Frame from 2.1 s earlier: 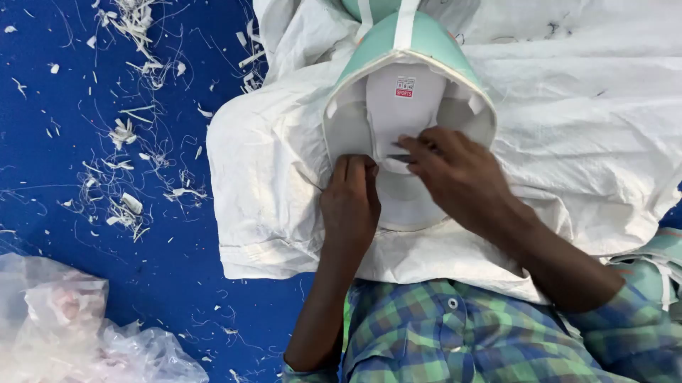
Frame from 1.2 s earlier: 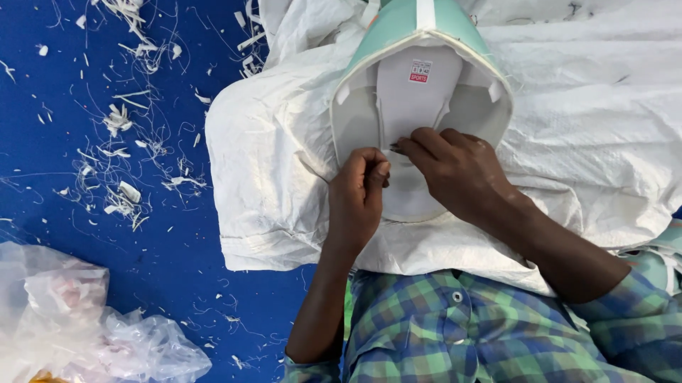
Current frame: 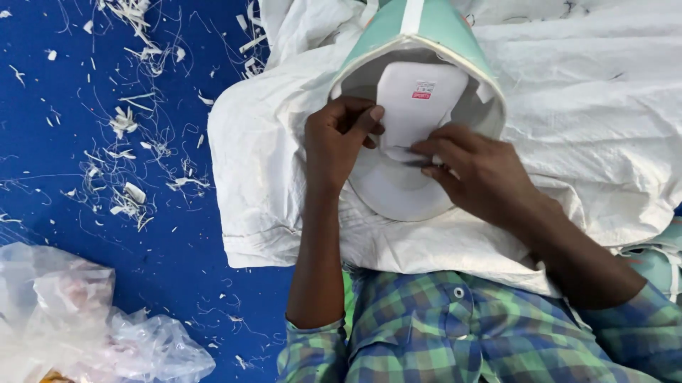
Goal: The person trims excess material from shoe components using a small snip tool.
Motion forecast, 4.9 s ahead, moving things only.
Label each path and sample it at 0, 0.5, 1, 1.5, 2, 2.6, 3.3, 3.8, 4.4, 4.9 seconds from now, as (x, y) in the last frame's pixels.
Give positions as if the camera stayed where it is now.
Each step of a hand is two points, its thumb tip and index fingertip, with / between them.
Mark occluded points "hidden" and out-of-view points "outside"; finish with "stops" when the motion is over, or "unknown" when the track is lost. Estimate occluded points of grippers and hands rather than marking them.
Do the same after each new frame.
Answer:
mint and white shoe upper: (417, 106) (415, 94) (413, 91) (421, 111) (416, 96) (432, 82) (425, 67) (442, 58) (451, 54) (429, 48)
small dark thread snips: (421, 160) (388, 114) (459, 107) (535, 99) (508, 161) (543, 134) (522, 122) (507, 113) (481, 128) (516, 121)
left hand: (379, 110)/(376, 109) (374, 117)/(373, 114) (382, 124)/(377, 118) (366, 124)/(367, 119) (489, 104)/(443, 48) (465, 118)/(460, 112) (462, 135)/(455, 140) (472, 138)/(463, 125) (469, 127)/(455, 130) (367, 117)/(366, 120)
right hand: (427, 171)/(419, 149) (406, 122)/(394, 105) (396, 125)/(387, 106) (504, 98)/(550, 57) (469, 163)/(491, 124) (489, 137)/(513, 87) (498, 127)/(494, 103) (499, 125)/(509, 94) (473, 142)/(488, 120) (499, 130)/(527, 105)

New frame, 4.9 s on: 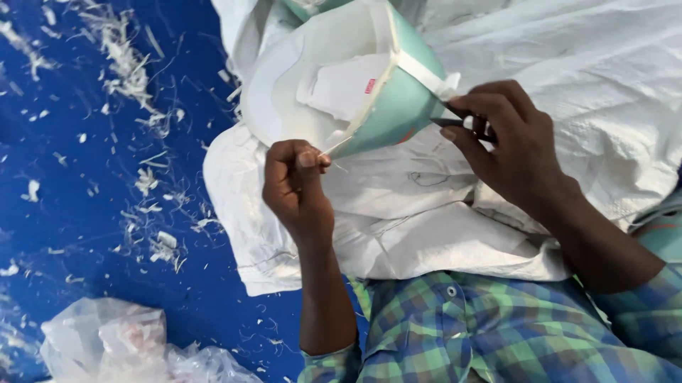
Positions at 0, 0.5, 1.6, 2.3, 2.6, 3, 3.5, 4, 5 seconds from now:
mint and white shoe upper: (346, 80) (340, 85) (405, 143) (459, 181) (452, 179) (445, 151) (405, 157) (400, 86) (375, 79)
small dark thread snips: (453, 120) (371, 145) (474, 157) (470, 162) (471, 159) (546, 90) (486, 159) (536, 106) (495, 113)
left hand: (307, 151)/(311, 153) (345, 157)/(346, 162) (369, 172)/(353, 147) (437, 191)/(440, 160) (439, 183)/(448, 156) (422, 167)/(427, 137) (315, 93)/(322, 68) (249, 104)/(160, 81) (300, 122)/(297, 95)
right hand: (442, 131)/(456, 104) (389, 156)/(378, 140) (449, 174)/(455, 133) (471, 185)/(462, 155) (472, 178)/(465, 150) (500, 126)/(514, 105) (460, 209)/(454, 100) (503, 138)/(508, 51) (488, 79)/(472, 90)

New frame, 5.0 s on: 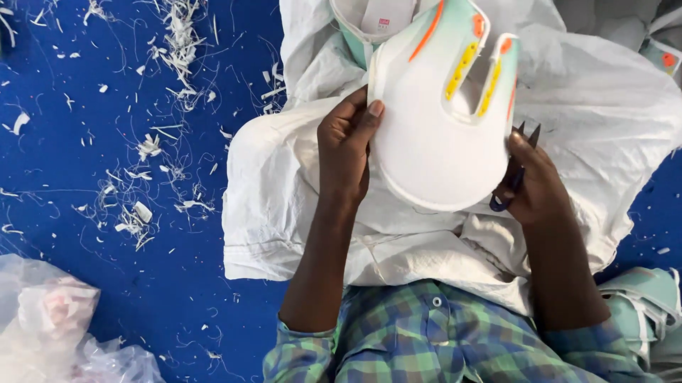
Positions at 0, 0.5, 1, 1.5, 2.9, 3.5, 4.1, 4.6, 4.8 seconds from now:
mint and white shoe upper: (442, 101) (462, 100) (489, 88) (406, 46) (380, 105) (370, 76) (366, 75) (321, 115) (363, 150)
small dark thread snips: (518, 165) (536, 161) (589, 152) hidden (518, 147) (490, 142) (495, 134) hidden hidden
left hand: (378, 108)/(380, 86) (376, 125)/(379, 110) (384, 133)/(375, 109) (361, 123)/(352, 90) (319, 114)/(335, 100) (391, 150)/(361, 128) (386, 149)/(357, 128) (197, 130)/(209, 81) (217, 94)/(257, 63)
right hand: (522, 136)/(503, 143) (525, 146)/(516, 119) (557, 147)/(572, 104) (478, 152)/(455, 148) (468, 143)/(463, 140) (442, 135)/(445, 127) (460, 123)/(458, 125) (531, 88)/(529, 78) (524, 103)/(514, 73)

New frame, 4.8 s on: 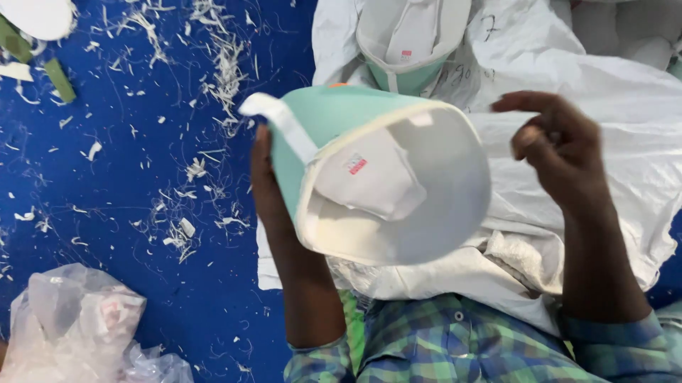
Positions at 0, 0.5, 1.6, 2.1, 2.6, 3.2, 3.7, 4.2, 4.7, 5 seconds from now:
mint and white shoe upper: (378, 172) (434, 118) (414, 125) (404, 132) (430, 127) (445, 126) (429, 143) (431, 145) (412, 146) (426, 154)
small dark thread snips: hidden hidden hidden hidden (456, 155) (457, 153) (443, 150) (444, 150) (482, 165) hidden
left hand: (259, 127)/(291, 104) (364, 159)/(374, 142) (355, 189)/(365, 163) (369, 188)/(376, 144) (394, 202)/(389, 135) (410, 211)/(403, 139) (388, 202)/(392, 145) (360, 203)/(375, 155) (350, 191)/(387, 151) (393, 212)/(384, 203)
right hand: (520, 129)/(509, 105) (497, 135)/(495, 132) (473, 158)/(478, 142) (478, 159)/(492, 130) (436, 157)/(437, 128) (443, 151)/(449, 136) (429, 162)/(439, 137) (437, 158)/(444, 145) (467, 167)/(489, 144) (492, 174)/(495, 149)

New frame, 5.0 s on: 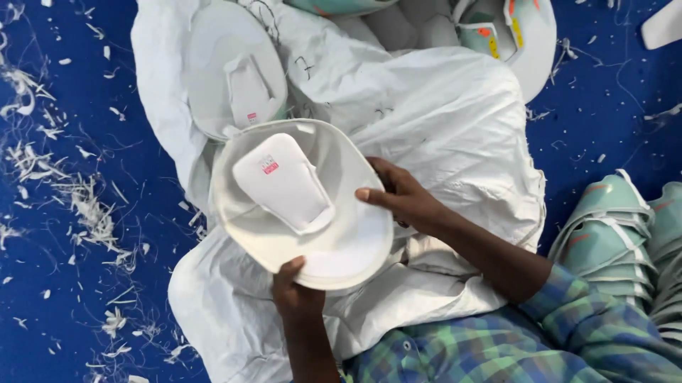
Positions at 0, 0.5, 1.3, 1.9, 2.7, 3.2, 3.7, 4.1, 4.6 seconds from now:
mint and white shoe upper: (237, 72) (237, 72) (237, 72) (344, 179) (322, 243) (336, 238) (330, 240) (327, 236) (319, 240)
small dark thread snips: hidden hidden hidden (416, 143) (381, 202) (394, 218) (367, 184) (322, 227) (363, 187)
left hand: (312, 266)/(302, 260) (254, 249)/(254, 212) (289, 119)/(244, 86) (268, 229)/(286, 224) (263, 261)/(243, 247) (297, 272)/(225, 248) (311, 229)/(307, 230) (309, 224)/(303, 232) (311, 226)/(272, 205)
right hand: (359, 194)/(354, 164) outside/(671, 34) (368, 182)/(359, 173) (393, 140)/(391, 128) (352, 204)/(358, 197) (360, 202)/(359, 192) (358, 201)/(354, 162) (330, 236)/(326, 223) (355, 200)/(356, 183)

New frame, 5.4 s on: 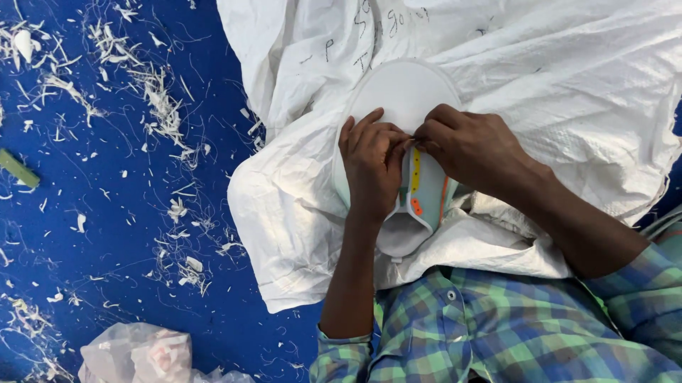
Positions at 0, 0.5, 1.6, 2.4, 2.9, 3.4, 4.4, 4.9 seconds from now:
mint and white shoe upper: (403, 157) (400, 158) (398, 157) (396, 157) (356, 140) (367, 123) (308, 101) (348, 91)
small dark thread snips: (421, 143) (442, 129) (478, 108) (480, 118) (467, 138) hidden hidden (449, 118)
left hand: (406, 141)/(405, 141) (399, 149)/(390, 122) (340, 144)/(325, 126) (292, 159)/(252, 141) (274, 154)/(267, 137) (380, 197)/(356, 176) (353, 184)/(304, 156) (303, 172)/(308, 158)
right hand: (425, 149)/(426, 138) (439, 138)/(444, 123) (458, 113)/(463, 84) (448, 133)/(451, 89) (437, 153)/(427, 127) (444, 110)/(430, 121) (474, 84)/(478, 71) (413, 135)/(418, 120)

